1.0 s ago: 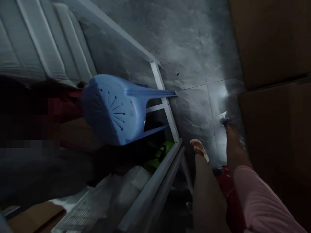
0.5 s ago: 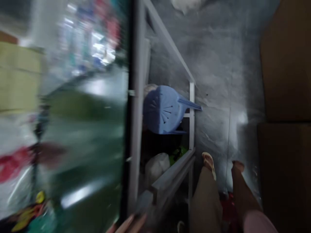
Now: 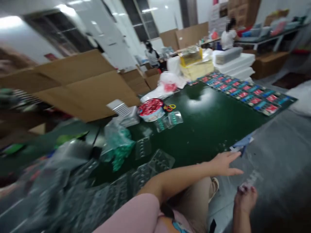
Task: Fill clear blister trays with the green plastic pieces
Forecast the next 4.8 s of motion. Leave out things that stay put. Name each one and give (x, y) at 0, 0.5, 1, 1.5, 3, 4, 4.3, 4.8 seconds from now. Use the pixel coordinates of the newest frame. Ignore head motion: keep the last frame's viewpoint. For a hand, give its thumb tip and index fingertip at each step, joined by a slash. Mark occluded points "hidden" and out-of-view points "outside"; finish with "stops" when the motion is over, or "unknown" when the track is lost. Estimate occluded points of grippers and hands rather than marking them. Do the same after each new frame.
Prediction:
clear blister tray: (250, 181) (143, 181) (123, 193) (125, 192) stops
small green plastic piece: hidden hidden hidden hidden hidden (111, 175) (104, 170) (106, 169)
left hand: (239, 177)/(239, 155) (115, 198)/(126, 176) (94, 206)/(106, 187) (91, 203)/(97, 191) (112, 177)/(116, 173) (110, 179)/(111, 178) (104, 172)/(107, 170) (106, 172)/(106, 171)
right hand: (244, 181)/(246, 173) (142, 187)/(151, 175) (122, 199)/(127, 190) (133, 185)/(131, 179) (123, 164)/(122, 164) (114, 176)/(110, 176) (106, 171)/(106, 169) (105, 170)/(110, 169)

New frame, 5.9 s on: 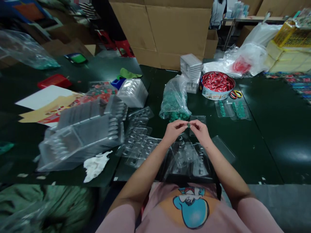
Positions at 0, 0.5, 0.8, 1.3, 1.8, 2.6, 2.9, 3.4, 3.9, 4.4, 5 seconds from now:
small green plastic piece: (189, 125) (186, 129) (186, 131) (191, 131) (197, 124) (184, 125) (181, 126) (187, 128) (188, 125) (187, 125) (195, 131)
left hand: (188, 127)/(188, 124) (186, 132)/(184, 129) (185, 134)/(184, 131) (190, 133)/(189, 130) (196, 125)/(194, 123) (182, 125)/(182, 121) (180, 126)/(179, 121) (184, 125)/(181, 120) (186, 125)/(183, 119) (185, 125)/(180, 119) (194, 129)/(192, 123)
right hand: (190, 126)/(188, 125) (187, 131)/(186, 130) (187, 133)/(187, 131) (192, 132)/(192, 133) (197, 125)/(199, 125) (186, 125)/(189, 124) (183, 126)/(186, 124) (189, 131)/(195, 128) (189, 129)/(193, 122) (188, 128)/(194, 125) (198, 129)/(199, 127)

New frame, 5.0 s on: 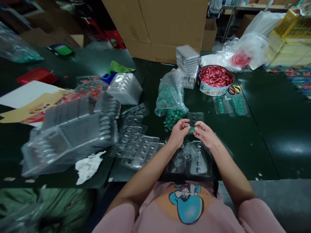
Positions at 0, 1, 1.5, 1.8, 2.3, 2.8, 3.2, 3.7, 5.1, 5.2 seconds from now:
small green plastic piece: (191, 130) (195, 113) (194, 111) (194, 112) (195, 114) (195, 115) (194, 116) hidden (200, 110) (200, 110)
left hand: (191, 128)/(189, 122) (192, 115)/(196, 113) (192, 112)/(195, 110) (190, 113)/(194, 111) (191, 115)/(195, 113) (191, 116)/(195, 115) (190, 117)/(195, 112) (174, 117)/(177, 113) (187, 118)/(185, 117) (188, 118)/(186, 116)
right hand: (195, 128)/(196, 125) (198, 113)/(194, 113) (197, 112)/(194, 111) (196, 113)/(193, 113) (198, 115)/(194, 114) (198, 116)/(195, 116) (196, 116)/(193, 114) (198, 111)/(197, 110) (187, 117)/(186, 116) (187, 118)/(186, 116)

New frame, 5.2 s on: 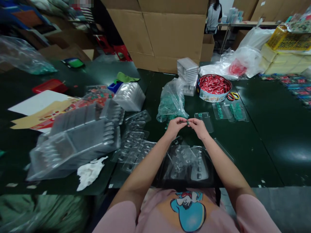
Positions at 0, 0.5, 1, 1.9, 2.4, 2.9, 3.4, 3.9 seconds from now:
small green plastic piece: (188, 122) (188, 126) (190, 124) (192, 126) stops
right hand: (188, 123)/(187, 122) (187, 126)/(188, 127) (190, 125)/(190, 128) (191, 127)/(193, 129) (196, 125)/(196, 124) (193, 128)/(194, 127) (192, 127)/(193, 128) (192, 128)/(193, 131)

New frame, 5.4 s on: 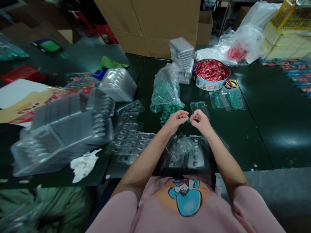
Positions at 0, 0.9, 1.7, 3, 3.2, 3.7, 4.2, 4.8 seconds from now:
small green plastic piece: (189, 119) (190, 119) (197, 107) stops
left hand: (188, 119)/(187, 115) (190, 116)/(188, 112) (196, 107)/(196, 103) (195, 108)/(198, 109) (195, 108)/(198, 110) (179, 123)/(181, 122) (166, 120)/(168, 119) (177, 114)/(175, 111)
right hand: (190, 121)/(195, 117) (193, 118)/(198, 117) (201, 105)/(203, 105) (197, 107)/(194, 106) (196, 107)/(194, 108) (191, 110)/(189, 110) (177, 119)/(176, 118) (177, 117)/(177, 113)

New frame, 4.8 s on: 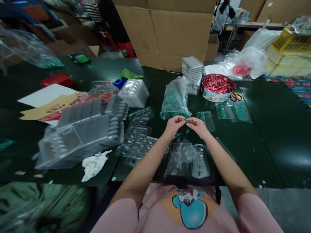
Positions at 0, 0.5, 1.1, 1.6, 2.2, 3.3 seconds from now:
small green plastic piece: (186, 121) (189, 123) (207, 118) (206, 118) (204, 118) hidden
left hand: (186, 122)/(184, 119) (189, 124)/(189, 119) (207, 119)/(207, 116) (204, 119)/(205, 117) (203, 121)/(205, 118) (192, 127)/(191, 125)
right hand: (186, 125)/(186, 121) (189, 126)/(190, 126) (207, 117)/(206, 119) (208, 118)/(207, 117) (205, 120)/(202, 118) (192, 126)/(192, 125)

